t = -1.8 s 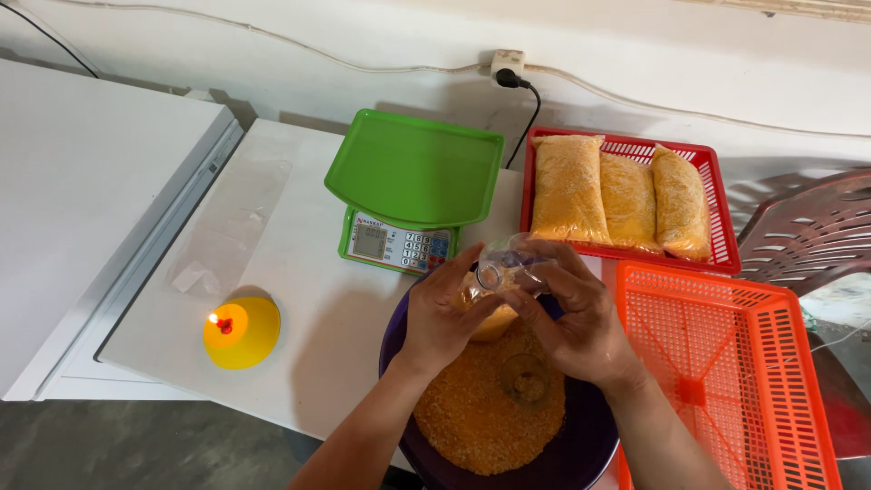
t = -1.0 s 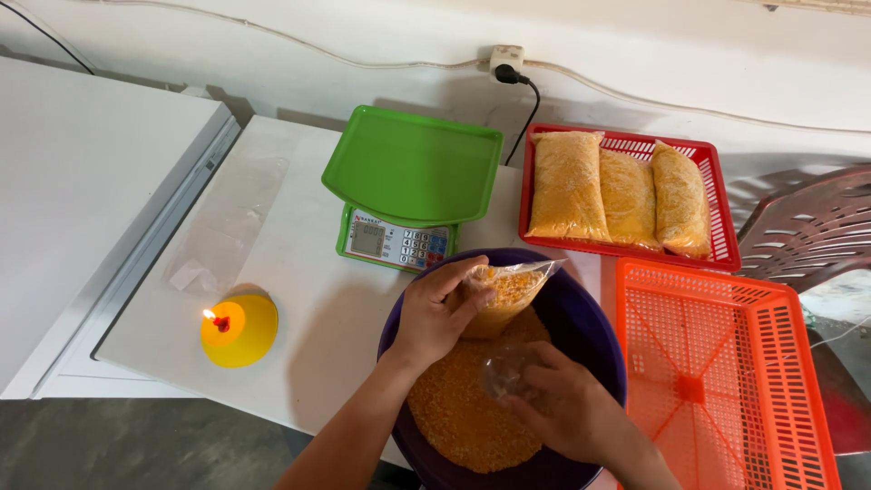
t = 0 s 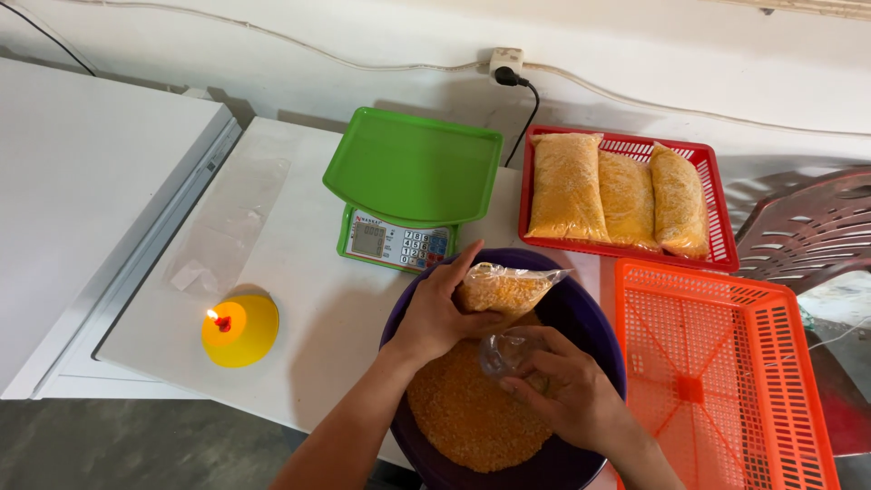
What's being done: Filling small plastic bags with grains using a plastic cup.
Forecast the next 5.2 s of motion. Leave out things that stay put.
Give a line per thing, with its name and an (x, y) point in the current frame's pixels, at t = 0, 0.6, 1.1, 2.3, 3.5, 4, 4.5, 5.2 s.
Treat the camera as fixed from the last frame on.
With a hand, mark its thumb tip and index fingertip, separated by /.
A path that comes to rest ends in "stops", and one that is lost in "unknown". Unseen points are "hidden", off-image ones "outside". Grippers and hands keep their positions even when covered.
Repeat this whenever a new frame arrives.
clear bottle-top funnel: (509, 355) (529, 328) (519, 322) (493, 319) (550, 283) (526, 268) (513, 252) (520, 289)
left hand: (504, 321)/(477, 241) (504, 323)/(480, 245) (489, 282)/(491, 269) (480, 262)/(487, 265) (514, 325)/(490, 254) (516, 324)/(496, 260) (514, 326)/(496, 264) (510, 319)/(492, 255)
right hand: (509, 386)/(522, 383) (535, 356)/(545, 348) (522, 357)/(529, 333) (493, 358)/(506, 346) (558, 315)/(551, 304) (550, 270)/(522, 254) (529, 267)/(517, 252) (515, 327)/(525, 325)

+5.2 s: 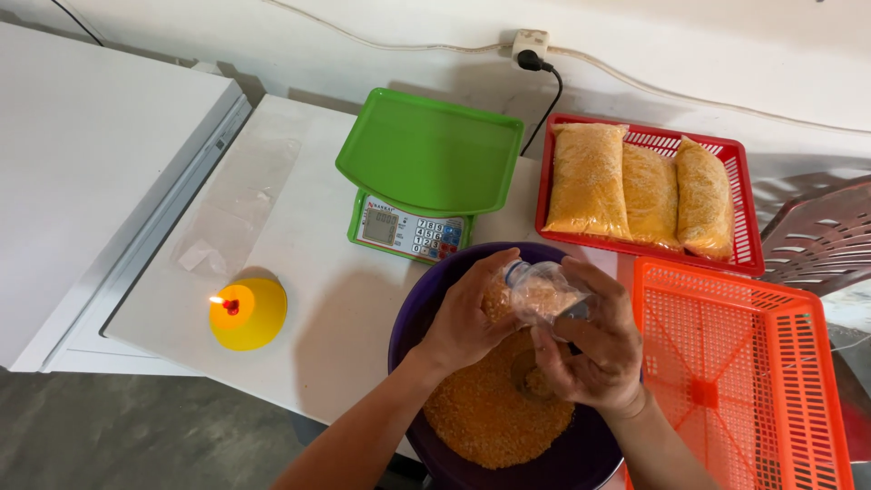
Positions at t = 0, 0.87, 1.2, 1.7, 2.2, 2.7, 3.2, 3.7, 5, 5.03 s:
clear bottle-top funnel: (546, 290) (541, 292) (540, 296) (536, 291) (551, 282) (568, 266) (542, 255) stops
left hand: (530, 318)/(514, 252) (521, 308)/(510, 256) (517, 303)/(508, 256) (519, 305)/(513, 257) (515, 301)/(505, 258) (528, 311)/(490, 247) (524, 307)/(502, 260) (524, 308)/(507, 259) (519, 292)/(507, 258) (519, 292)/(506, 257)
right hand: (539, 329)/(549, 328) (535, 334)/(544, 327) (542, 336)/(554, 329) (542, 330)/(545, 320) (562, 320)/(554, 313) (593, 273)/(580, 245) (565, 248)/(546, 247) (552, 251)/(548, 246) (539, 269)/(548, 264) (539, 272)/(550, 267)

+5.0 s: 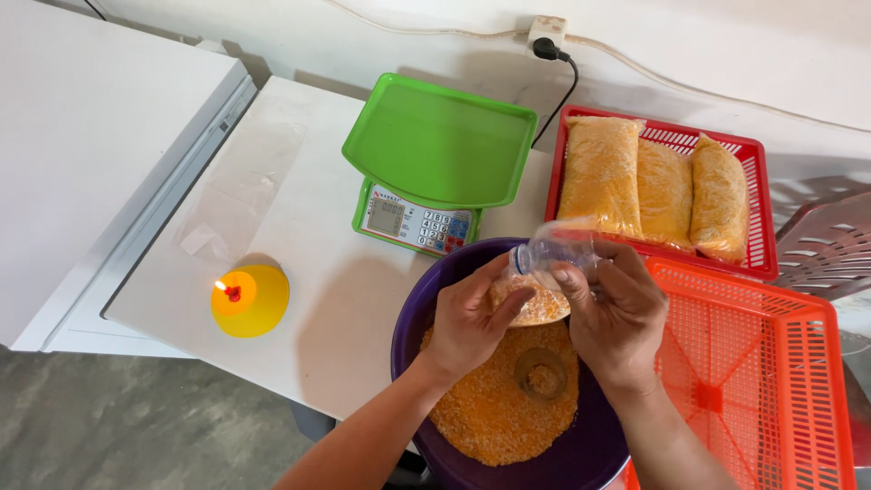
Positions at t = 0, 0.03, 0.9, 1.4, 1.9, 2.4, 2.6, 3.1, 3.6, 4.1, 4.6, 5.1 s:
clear bottle-top funnel: (555, 253) (555, 253) (554, 282) (559, 290) (557, 289) (582, 274) (573, 260) (554, 249) (549, 249) (547, 255) (544, 252) (531, 244)
left hand: (532, 292)/(521, 256) (531, 291)/(520, 255) (521, 294)/(513, 252) (524, 298)/(516, 256) (524, 302)/(517, 261) (535, 301)/(519, 260) (535, 301)/(517, 259) (535, 301)/(517, 259) (534, 300)/(517, 250) (540, 299)/(525, 249) (537, 296)/(511, 238) (530, 289)/(512, 233)
right hand: (555, 269)/(564, 264) (555, 272)/(566, 267) (540, 320)/(555, 302) (553, 326)/(560, 312) (559, 320)/(564, 312) (605, 291)/(585, 287) (610, 241)/(581, 254) (567, 231)/(560, 250) (557, 235)/(565, 251) (552, 248)/(559, 243) (537, 258)/(562, 253) (512, 256)/(545, 265)

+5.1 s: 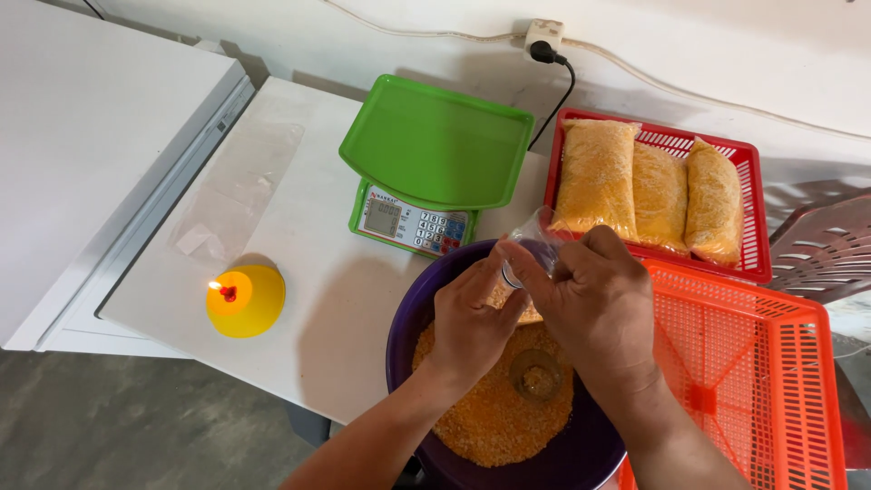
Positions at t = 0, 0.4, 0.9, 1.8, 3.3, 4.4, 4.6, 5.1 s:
plastic bag of yellow grains: (517, 302) (509, 303) (527, 305) (504, 325) (498, 334) (511, 325) (509, 325) (532, 345)
clear bottle-top funnel: (529, 245) (536, 248) (519, 252) (505, 271) (533, 304) (524, 280) (527, 279) (574, 306)
clear scooping cup: (535, 374) (535, 374) (532, 377) (533, 356) (564, 312) (547, 373) (540, 374) hidden
left hand: (528, 290)/(511, 235) (529, 283)/(522, 258) (516, 279)/(509, 246) (493, 298)/(489, 259) (509, 330)/(518, 297) (502, 301)/(506, 269) (500, 301)/(505, 265) (531, 324)/(552, 270)
right hand: (510, 257)/(543, 267) (498, 263)/(578, 217) (540, 372)/(561, 365) (535, 373)/(541, 343) (546, 316)/(628, 270) (526, 391)/(569, 350) (534, 398)/(556, 350) (490, 361)/(510, 314)

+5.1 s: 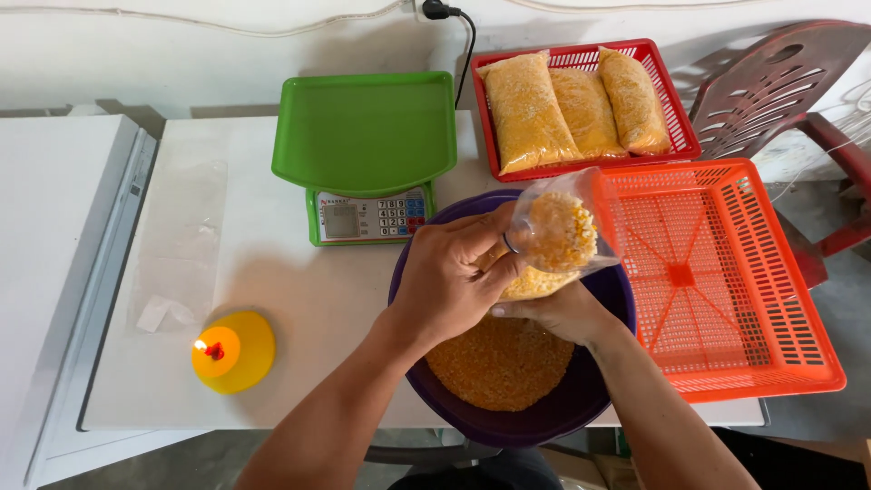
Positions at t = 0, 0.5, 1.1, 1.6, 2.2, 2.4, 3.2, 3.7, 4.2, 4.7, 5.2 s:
plastic bag of yellow grains: (531, 280) (551, 281) (534, 273) (535, 276) (517, 261) (513, 263) (514, 268) (516, 272) (512, 272) (514, 262) (541, 272)
clear bottle-top funnel: (561, 226) (616, 222) (495, 191) (575, 218) (504, 217) (503, 218) (518, 225) (528, 231) (522, 229) (522, 210) (577, 210)
clear scooping cup: hidden hidden hidden hidden (540, 307) (545, 324) (617, 246) (605, 204) (597, 185) (536, 340) (545, 327)
left hand: (528, 257)/(531, 201) (568, 254)/(572, 186) (502, 238)/(503, 207) (538, 250)/(532, 187) (487, 248)/(487, 210) (487, 245)/(486, 207) (505, 252)/(500, 211) (511, 260)/(503, 215) (509, 256)/(504, 212) (499, 240)/(499, 196) (542, 239)/(541, 206)
right hand: (496, 313)/(497, 266) (511, 315)/(505, 260) (537, 310)/(527, 272) (511, 305)/(511, 251) (537, 345)/(538, 271) (546, 345)/(542, 287) (666, 219)/(632, 210) (565, 209)/(638, 152) (554, 222)/(651, 137) (515, 349)/(531, 320) (496, 301)/(503, 252)

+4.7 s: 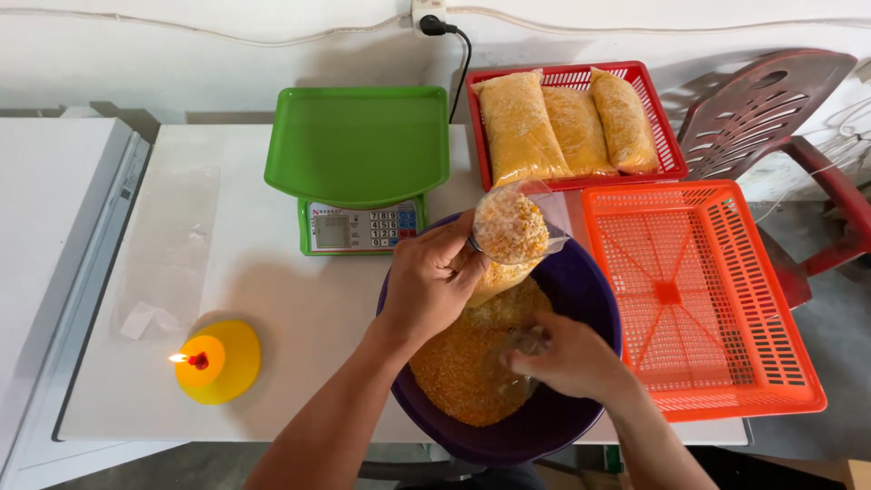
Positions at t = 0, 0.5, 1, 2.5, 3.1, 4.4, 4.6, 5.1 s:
plastic bag of yellow grains: (505, 275) (532, 284) (541, 283) (545, 285) (538, 295) (534, 292) (523, 287) (540, 292)
clear bottle-top funnel: (514, 223) (567, 226) (595, 217) (626, 233) (556, 211) (552, 217) (533, 194) (504, 215)
left hand: (491, 252)/(492, 209) (533, 253)/(532, 221) (550, 252)/(557, 187) (574, 259)/(580, 200) (536, 246)/(537, 217) (534, 253)/(531, 204) (520, 235)/(517, 193) (510, 261)/(509, 228)
right hand: (506, 359)/(523, 330) (487, 311)/(496, 262) (489, 320)/(497, 270) (483, 312)/(486, 271) (559, 295)/(538, 254) (488, 362)/(499, 271) (484, 348)/(489, 297) (517, 336)/(520, 293)

